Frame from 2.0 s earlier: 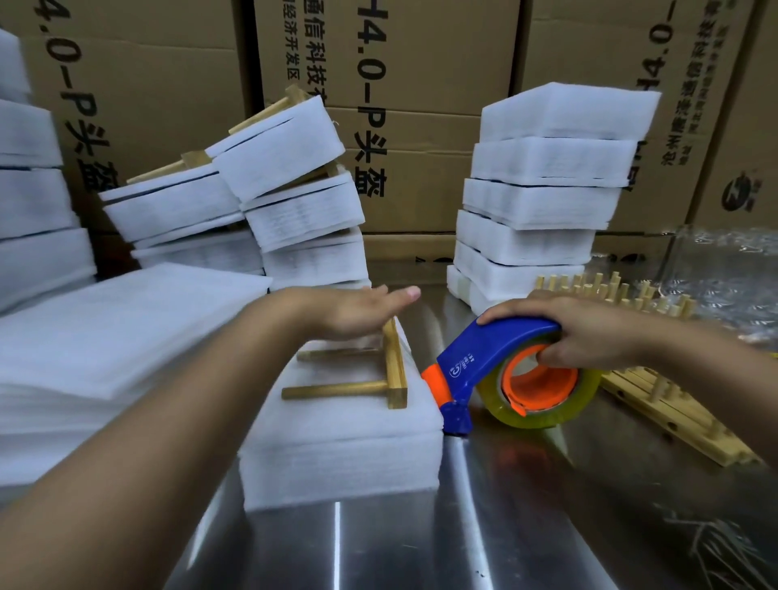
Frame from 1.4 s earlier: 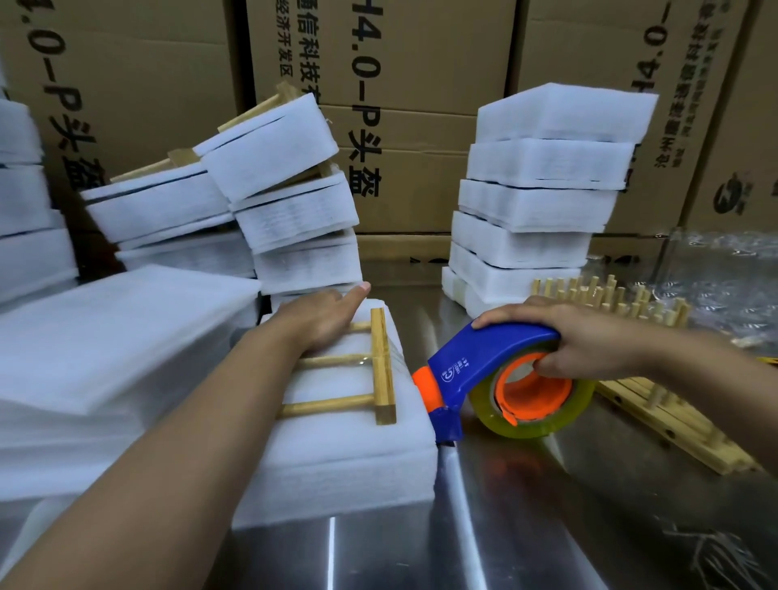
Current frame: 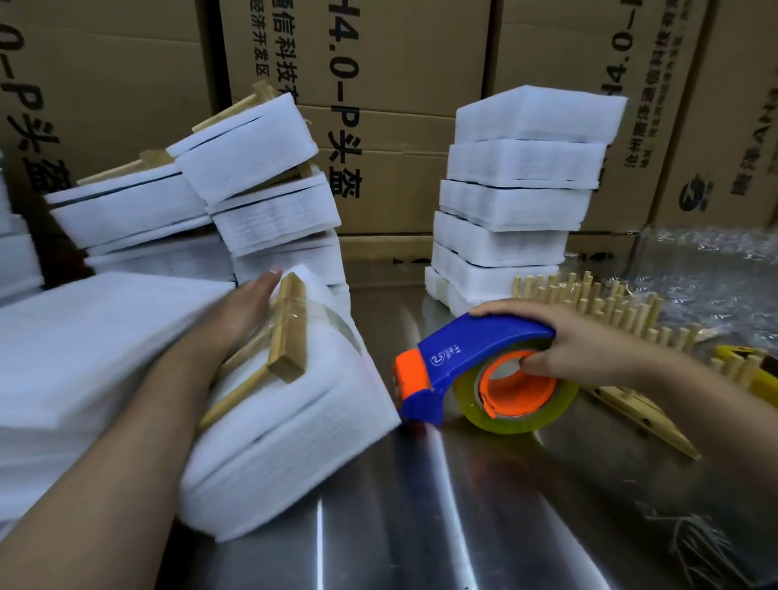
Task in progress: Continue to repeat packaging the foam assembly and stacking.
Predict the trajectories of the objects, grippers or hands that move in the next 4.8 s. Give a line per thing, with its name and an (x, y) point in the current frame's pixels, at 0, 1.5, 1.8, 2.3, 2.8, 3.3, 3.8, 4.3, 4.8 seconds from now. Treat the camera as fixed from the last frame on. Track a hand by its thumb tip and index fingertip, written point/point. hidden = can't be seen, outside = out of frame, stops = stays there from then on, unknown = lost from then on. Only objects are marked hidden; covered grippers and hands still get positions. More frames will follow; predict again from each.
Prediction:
taped foam package with wooden rack: (289, 401) (318, 415) (318, 415) (323, 411) (332, 361) (330, 358) (355, 332) (386, 274) (401, 276)
blue and orange tape dispenser: (492, 371) (532, 390) stops
left hand: (285, 266)/(287, 288) (315, 288)/(318, 302) (290, 269)/(268, 268) (262, 305)/(240, 333) (300, 297)/(325, 323) (286, 316)/(310, 325) (299, 293)/(339, 299) (291, 265)/(336, 275) (273, 314)/(296, 324)
right hand: (515, 360)/(466, 312) (344, 322)/(347, 300) (361, 325)/(340, 332) (368, 328)/(348, 356) (405, 293)/(362, 307) (368, 286)/(369, 279) (386, 317)/(430, 286) (426, 297)/(458, 277) (423, 255)/(466, 246)

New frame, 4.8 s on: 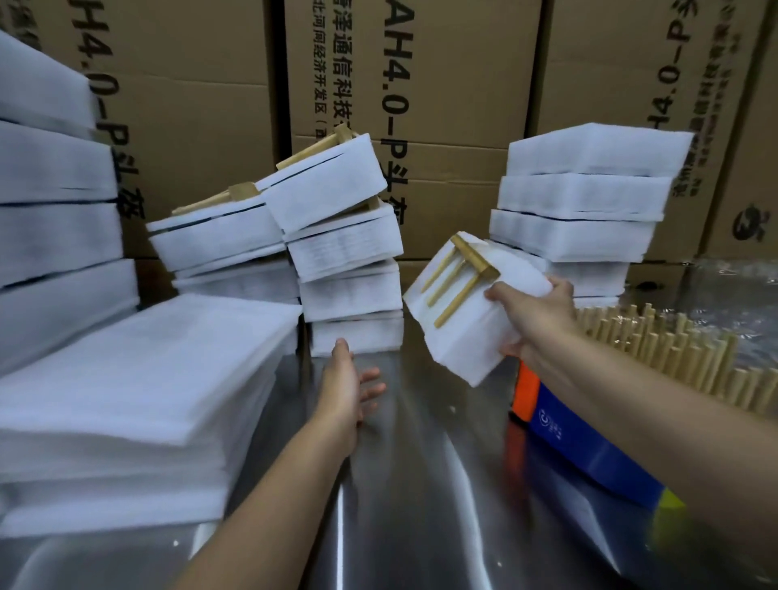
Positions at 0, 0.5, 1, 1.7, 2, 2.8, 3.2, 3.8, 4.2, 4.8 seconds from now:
taped foam package with wooden rack: (474, 307) (442, 309) (447, 322) (456, 318) stops
foam tray holding six dark cups: (598, 151) (598, 151) (598, 151) (598, 151) (598, 155) (553, 115) (465, 352) (435, 430) stops
left hand: (342, 339)/(359, 349) (352, 342)/(368, 354) (358, 344)/(375, 356) (372, 357)/(390, 368) (370, 359)/(391, 371) (367, 356)/(387, 373) (332, 343)/(362, 359) (341, 360)/(349, 363) (339, 358)/(351, 359) (353, 363)/(345, 368)
right hand: (491, 286)/(533, 277) (471, 282)/(473, 300) (473, 305)/(476, 305) (579, 165)/(594, 113) (579, 167)/(602, 130) (526, 187)/(547, 134) (431, 457)/(444, 392) (383, 365)/(387, 330) (342, 385)/(363, 351) (339, 382)/(359, 355)

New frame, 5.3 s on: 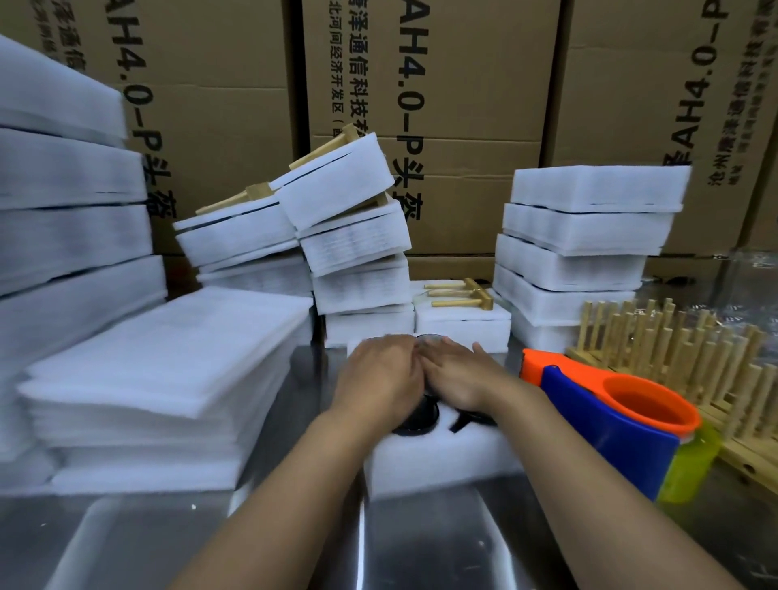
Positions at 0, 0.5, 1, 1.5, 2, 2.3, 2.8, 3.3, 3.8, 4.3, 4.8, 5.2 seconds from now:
foam tray holding six dark cups: (438, 420) (419, 467) stops
thin white foam sheet: (179, 341) (179, 341) (179, 341) (202, 325) (447, 304) (455, 316) (415, 356) (438, 375) (410, 379) (410, 388) stops
left hand: (410, 350)/(415, 345) (419, 358)/(406, 332) (262, 331)/(271, 284) (280, 269)/(299, 228) (459, 346)/(481, 308) (427, 306)/(391, 235) (350, 331)/(342, 309) (385, 334)/(353, 348) (372, 337)/(366, 351) (384, 340)/(356, 340) (381, 346)/(362, 327) (382, 348)/(403, 325)
right hand: (412, 350)/(401, 341) (416, 353)/(402, 341) (411, 353)/(407, 343) (413, 351)/(410, 346) (488, 276)/(465, 280) (494, 310)/(494, 301) (458, 341)/(463, 320) (452, 345)/(465, 343) (430, 357)/(446, 354) (426, 367)/(441, 355) (391, 376)/(423, 345) (397, 376)/(421, 346)

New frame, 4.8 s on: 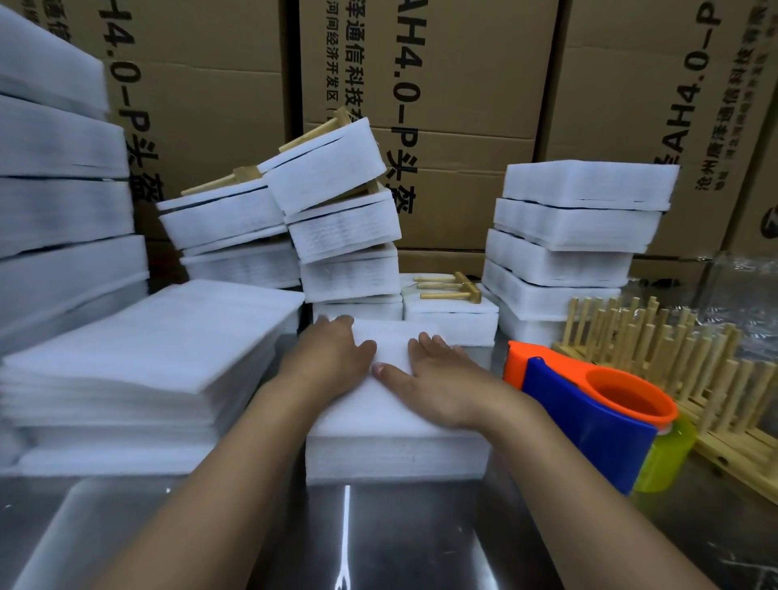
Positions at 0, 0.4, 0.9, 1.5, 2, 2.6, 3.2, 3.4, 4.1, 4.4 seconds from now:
three-peg wooden rack: hidden hidden (591, 331) (591, 331) (592, 333) (571, 336) (399, 334) (391, 342) (409, 342) (406, 361)
left hand: (367, 334)/(348, 315) (368, 336)/(389, 314) (383, 339)/(363, 328) (389, 343)/(369, 323) (389, 343)/(370, 323) (390, 343)/(371, 328) (391, 345)/(379, 327) (390, 347)/(388, 334) (353, 336)/(357, 314) (353, 309)/(343, 309)
right hand: (375, 364)/(410, 334) (381, 363)/(407, 336) (392, 359)/(403, 339) (608, 325)/(616, 320) (622, 328)/(630, 321) (582, 302)/(576, 294) (401, 327)/(403, 289) (414, 321)/(407, 310) (431, 337)/(423, 327) (422, 353)/(412, 350)

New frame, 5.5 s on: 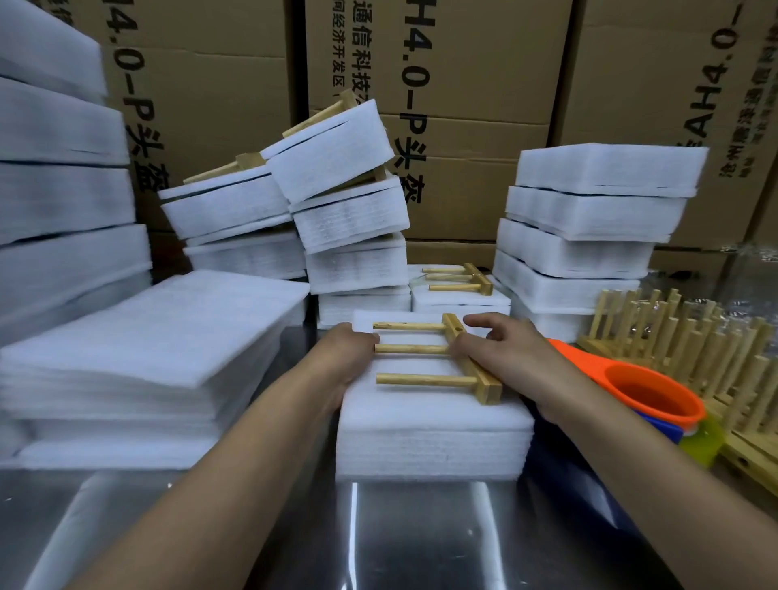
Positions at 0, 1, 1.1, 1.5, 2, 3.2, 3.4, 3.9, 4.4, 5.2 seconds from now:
blue and orange tape dispenser: (638, 399) (638, 399) (634, 409) (630, 350) (581, 269) (542, 283) (540, 284) (529, 287) (530, 290) (538, 292)
three-peg wooden rack: (440, 354) (458, 359) stops
left hand: (374, 336)/(378, 337) (380, 338)/(390, 339) (381, 338)/(390, 339) (382, 338)/(389, 341) (372, 251)/(351, 247) (413, 254)/(422, 283) (413, 271)/(414, 283) (408, 278)/(404, 287) (414, 271)/(410, 310) (404, 281)/(404, 300)
right hand: (447, 337)/(449, 320) (558, 389)/(614, 345) (594, 436)/(615, 362) (602, 314)/(598, 306) (629, 232)/(627, 229) (618, 234)/(585, 241) (627, 230)/(589, 233) (566, 328)/(572, 200) (551, 322)/(563, 215) (578, 327)/(584, 203)

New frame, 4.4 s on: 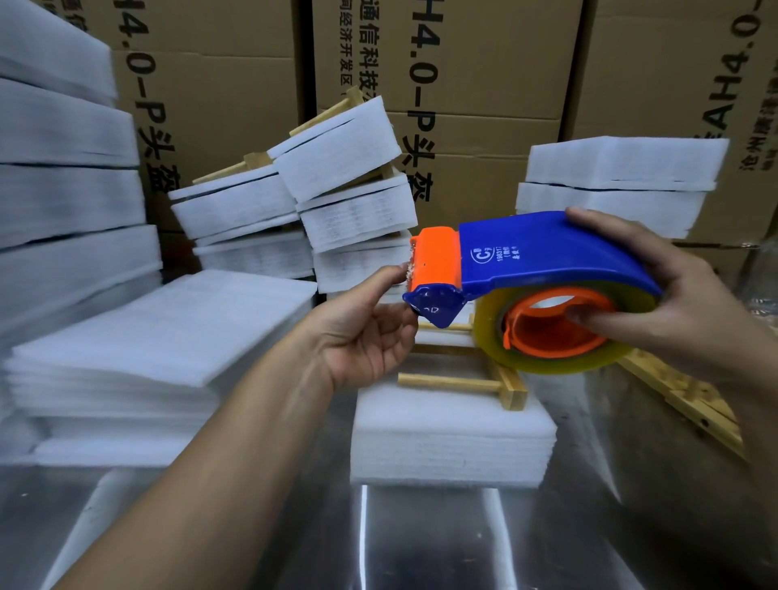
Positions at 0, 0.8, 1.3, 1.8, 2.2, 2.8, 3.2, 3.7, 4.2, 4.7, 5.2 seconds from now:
blue and orange tape dispenser: (539, 287) (539, 286) (578, 306) (607, 321) (624, 331) (613, 366) (610, 370) stops
thin white foam sheet: (171, 322) (171, 322) (171, 322) (171, 322) (160, 326) (158, 310) (174, 321) stops
left hand: (421, 270)/(417, 309) (411, 280)/(410, 299) (309, 238)/(306, 267) (319, 290)/(303, 310) (295, 284)/(284, 307) (292, 316)/(296, 313) (304, 341)/(313, 344) unknown
right hand: (563, 321)/(575, 210) (591, 326)/(597, 197) unknown

